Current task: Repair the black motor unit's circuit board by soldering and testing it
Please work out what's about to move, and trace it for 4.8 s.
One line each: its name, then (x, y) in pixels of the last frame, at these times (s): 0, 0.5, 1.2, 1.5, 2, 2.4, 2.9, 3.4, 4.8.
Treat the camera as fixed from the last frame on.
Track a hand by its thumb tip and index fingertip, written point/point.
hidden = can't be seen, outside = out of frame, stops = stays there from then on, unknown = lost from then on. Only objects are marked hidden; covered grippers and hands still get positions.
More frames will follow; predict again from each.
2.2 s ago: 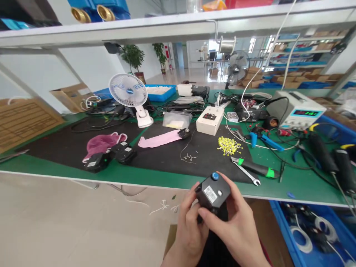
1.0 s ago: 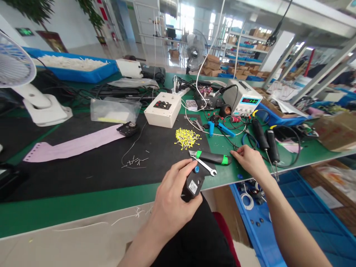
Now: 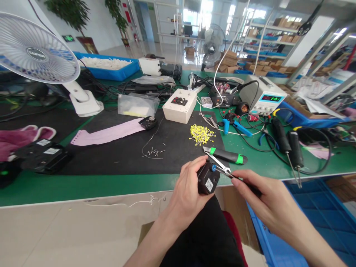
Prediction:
black motor unit: (207, 179) (209, 179) (213, 178) (215, 176) (215, 177) (213, 175) (207, 171) stops
black tweezers: (236, 179) (235, 177) (235, 174) (238, 173) (241, 175) (232, 167) (216, 168) (219, 168) (221, 166)
small blue cap: (214, 168) (214, 168) (218, 168) (219, 165) (220, 167) (218, 164) (211, 160) stops
left hand: (208, 185)/(206, 161) (209, 184)/(208, 163) (208, 183)/(216, 163) (211, 181)/(217, 162) (211, 180)/(216, 165) (210, 177)/(213, 164) (208, 177)/(206, 160) stops
right hand: (236, 182)/(231, 179) (237, 182)/(232, 179) (241, 178)/(235, 177) (240, 175)/(237, 177) (243, 175)/(245, 178) (237, 174)/(243, 179) (221, 177)/(222, 179) (219, 176)/(223, 176) (222, 170)/(224, 170)

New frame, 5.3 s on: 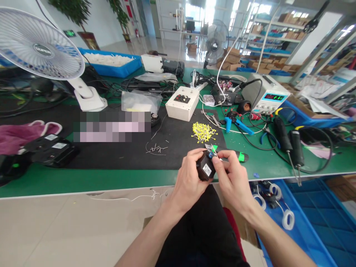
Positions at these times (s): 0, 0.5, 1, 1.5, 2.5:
black motor unit: (205, 167) (207, 168) (197, 160) (192, 158) (191, 157)
black tweezers: (219, 159) (218, 158) (248, 159) (263, 175) (287, 172)
small blue cap: (210, 155) (213, 157) (237, 167) (256, 175) (256, 174)
left hand: (210, 173)/(205, 156) (211, 174)/(206, 157) (205, 165)/(193, 149) (205, 163)/(188, 148) (204, 162)/(188, 149)
right hand: (215, 161)/(216, 158) (216, 165)/(214, 155) (249, 165)/(249, 159) (262, 182)/(259, 176) (276, 174)/(273, 165)

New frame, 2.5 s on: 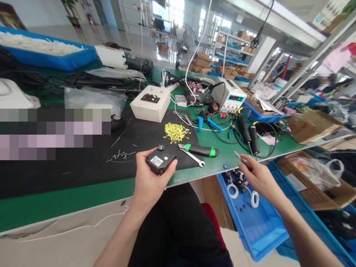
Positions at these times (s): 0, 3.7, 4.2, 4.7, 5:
black motor unit: (161, 159) (177, 158) (173, 159) (163, 157) (160, 160)
black tweezers: (241, 159) (223, 149) stops
black electric screwdriver: (254, 140) hidden (216, 129) (239, 120) (243, 132)
small dark gray round knob: (161, 148) (181, 151) (178, 151) (169, 148) (162, 146)
left hand: (175, 162)/(156, 152) (181, 156)/(186, 148) (178, 156)/(183, 148) (171, 152)/(174, 147) (163, 149)/(167, 146)

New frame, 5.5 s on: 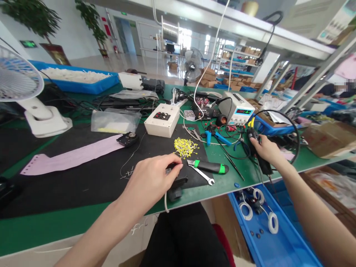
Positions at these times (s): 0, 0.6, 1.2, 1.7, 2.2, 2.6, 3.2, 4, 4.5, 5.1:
black motor unit: (175, 185) (179, 181) (181, 176) (174, 175) (176, 181) (174, 178) (171, 178) (170, 181) (166, 203) (169, 197)
black electric screwdriver: (260, 152) (273, 152) (269, 156) stops
small dark gray round knob: hidden hidden hidden hidden (184, 164) (226, 183) (268, 237) (262, 245) hidden hidden
left hand: (179, 165)/(181, 165) (182, 168)/(181, 166) (178, 170)/(179, 165) (170, 156)/(172, 152) (184, 169)/(180, 151) (187, 183)/(171, 153) (183, 180)/(172, 165) (180, 183)/(167, 168) (146, 190)/(165, 181) (156, 213)/(155, 184)
right hand: (252, 141)/(258, 140) (260, 141)/(263, 140) (169, 187)/(181, 160) (169, 186)/(179, 163) (188, 162)/(186, 165) (229, 185)/(227, 182) (277, 229)/(277, 230) (263, 235)/(267, 246) (231, 223)/(230, 210) (187, 206)/(185, 186)

